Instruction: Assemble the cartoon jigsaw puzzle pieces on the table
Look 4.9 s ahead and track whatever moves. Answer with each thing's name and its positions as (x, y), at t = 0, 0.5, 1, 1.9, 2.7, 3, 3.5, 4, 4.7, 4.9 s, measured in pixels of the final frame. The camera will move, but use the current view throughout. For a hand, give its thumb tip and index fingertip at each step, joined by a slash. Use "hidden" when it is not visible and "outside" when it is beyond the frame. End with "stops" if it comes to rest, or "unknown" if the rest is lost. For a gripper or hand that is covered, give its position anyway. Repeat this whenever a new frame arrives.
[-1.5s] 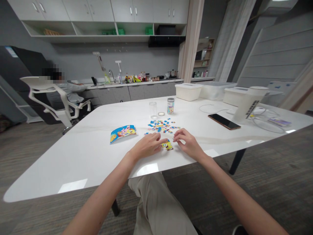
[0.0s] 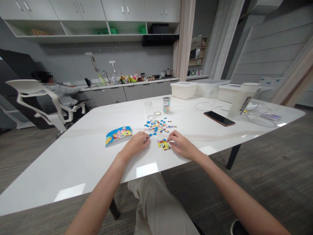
small pink patterned jigsaw piece: hidden hidden hidden hidden (160, 129) (160, 130) (159, 130) (157, 139) (158, 140) (160, 141)
left hand: (148, 140)/(150, 140) (146, 141)/(149, 139) (145, 141)/(150, 137) (145, 141)/(149, 137) (145, 141)/(150, 135) (146, 141)/(150, 136) (146, 141)/(150, 137) (150, 141)/(153, 139) (159, 146)/(158, 146) (161, 148)/(159, 150)
right hand: (172, 143)/(167, 144) (172, 143)/(167, 144) (172, 143)/(167, 144) (172, 143)/(168, 144) (160, 129)/(162, 129) (162, 130)/(163, 130) (161, 129)/(160, 130) (159, 140)/(157, 140) (161, 143)/(158, 142) (161, 144)/(157, 143)

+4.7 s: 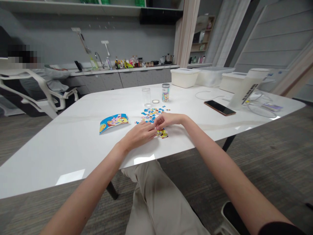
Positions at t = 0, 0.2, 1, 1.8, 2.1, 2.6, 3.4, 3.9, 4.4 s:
blue and red jigsaw piece: hidden hidden hidden hidden hidden hidden hidden (164, 116) (158, 120)
left hand: (156, 134)/(154, 135) (158, 136)/(156, 138) (158, 139)/(159, 142) (156, 140)/(156, 131) (156, 140)/(156, 132) (157, 140)/(159, 128) (135, 123)/(135, 123) (135, 126)/(137, 127) (137, 127)/(140, 127)
right hand: (158, 131)/(155, 130) (159, 132)/(154, 132) (160, 136)/(155, 134) (156, 123)/(158, 126) (155, 123)/(157, 125) (168, 108)/(166, 109) (168, 116)/(167, 115) (165, 117)/(164, 115) (160, 121)/(159, 119)

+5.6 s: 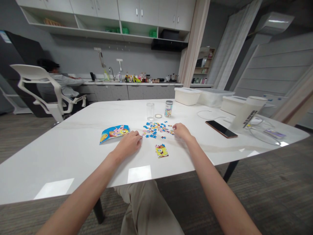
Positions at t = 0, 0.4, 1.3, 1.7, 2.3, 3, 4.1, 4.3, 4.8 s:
right hand: (175, 132)/(173, 129) (168, 130)/(165, 129) (168, 130)/(166, 128) (167, 131)/(165, 129) (158, 128)/(154, 129) (158, 129)/(156, 130) (150, 134)/(146, 130) (154, 129)/(150, 128) (163, 127)/(162, 126)

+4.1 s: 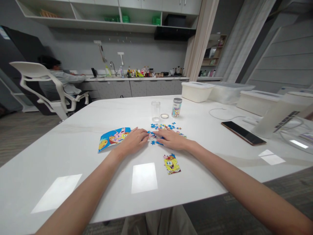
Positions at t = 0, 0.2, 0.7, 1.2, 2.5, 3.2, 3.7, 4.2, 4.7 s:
left hand: (149, 137)/(150, 138) (145, 135)/(147, 135) (147, 137)/(148, 139) (148, 139)/(149, 138) (153, 135)/(153, 135) (155, 138)/(154, 137) (161, 147)/(163, 144) (158, 142)/(160, 140) (156, 139)/(155, 139)
right hand: (157, 140)/(152, 134) (161, 133)/(156, 131) (171, 129)/(169, 128) (165, 132)/(162, 131) (176, 127)/(173, 124) (174, 127)/(171, 127) (172, 131)/(168, 131) (175, 128)/(171, 129) (173, 132)/(174, 130)

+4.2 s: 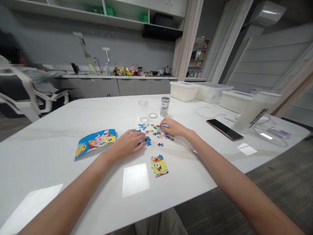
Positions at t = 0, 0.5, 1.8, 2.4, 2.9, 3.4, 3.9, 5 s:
left hand: (145, 143)/(147, 141) (143, 141)/(143, 140) (130, 138)/(130, 140) (137, 142)/(138, 144) (135, 140)/(135, 142) (134, 141)/(134, 143) (137, 141)/(136, 142) (137, 142)/(138, 143)
right hand: (163, 128)/(159, 129) (161, 132)/(162, 130) (153, 140)/(150, 140) (169, 122)/(166, 123) (168, 130)/(166, 130) (169, 128)/(167, 127) (169, 126)/(167, 123) (169, 127)/(166, 122)

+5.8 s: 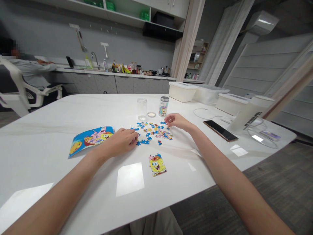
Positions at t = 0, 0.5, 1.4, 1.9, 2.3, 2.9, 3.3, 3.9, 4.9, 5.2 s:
left hand: (135, 140)/(135, 142) (134, 140)/(135, 142) (136, 136)/(135, 130) (132, 133)/(130, 127) (133, 137)/(130, 128) (135, 134)/(131, 128) (137, 131)/(130, 127) (133, 134)/(131, 133) (134, 140)/(132, 138) (133, 140)/(131, 137)
right hand: (169, 126)/(165, 122) (172, 126)/(166, 125) (169, 125)/(165, 125) (168, 125)/(165, 126) (168, 125)/(165, 126) (161, 136)/(162, 134) (160, 139)/(160, 137) (161, 143)/(160, 140) (161, 144)/(161, 144) (162, 144)/(160, 142)

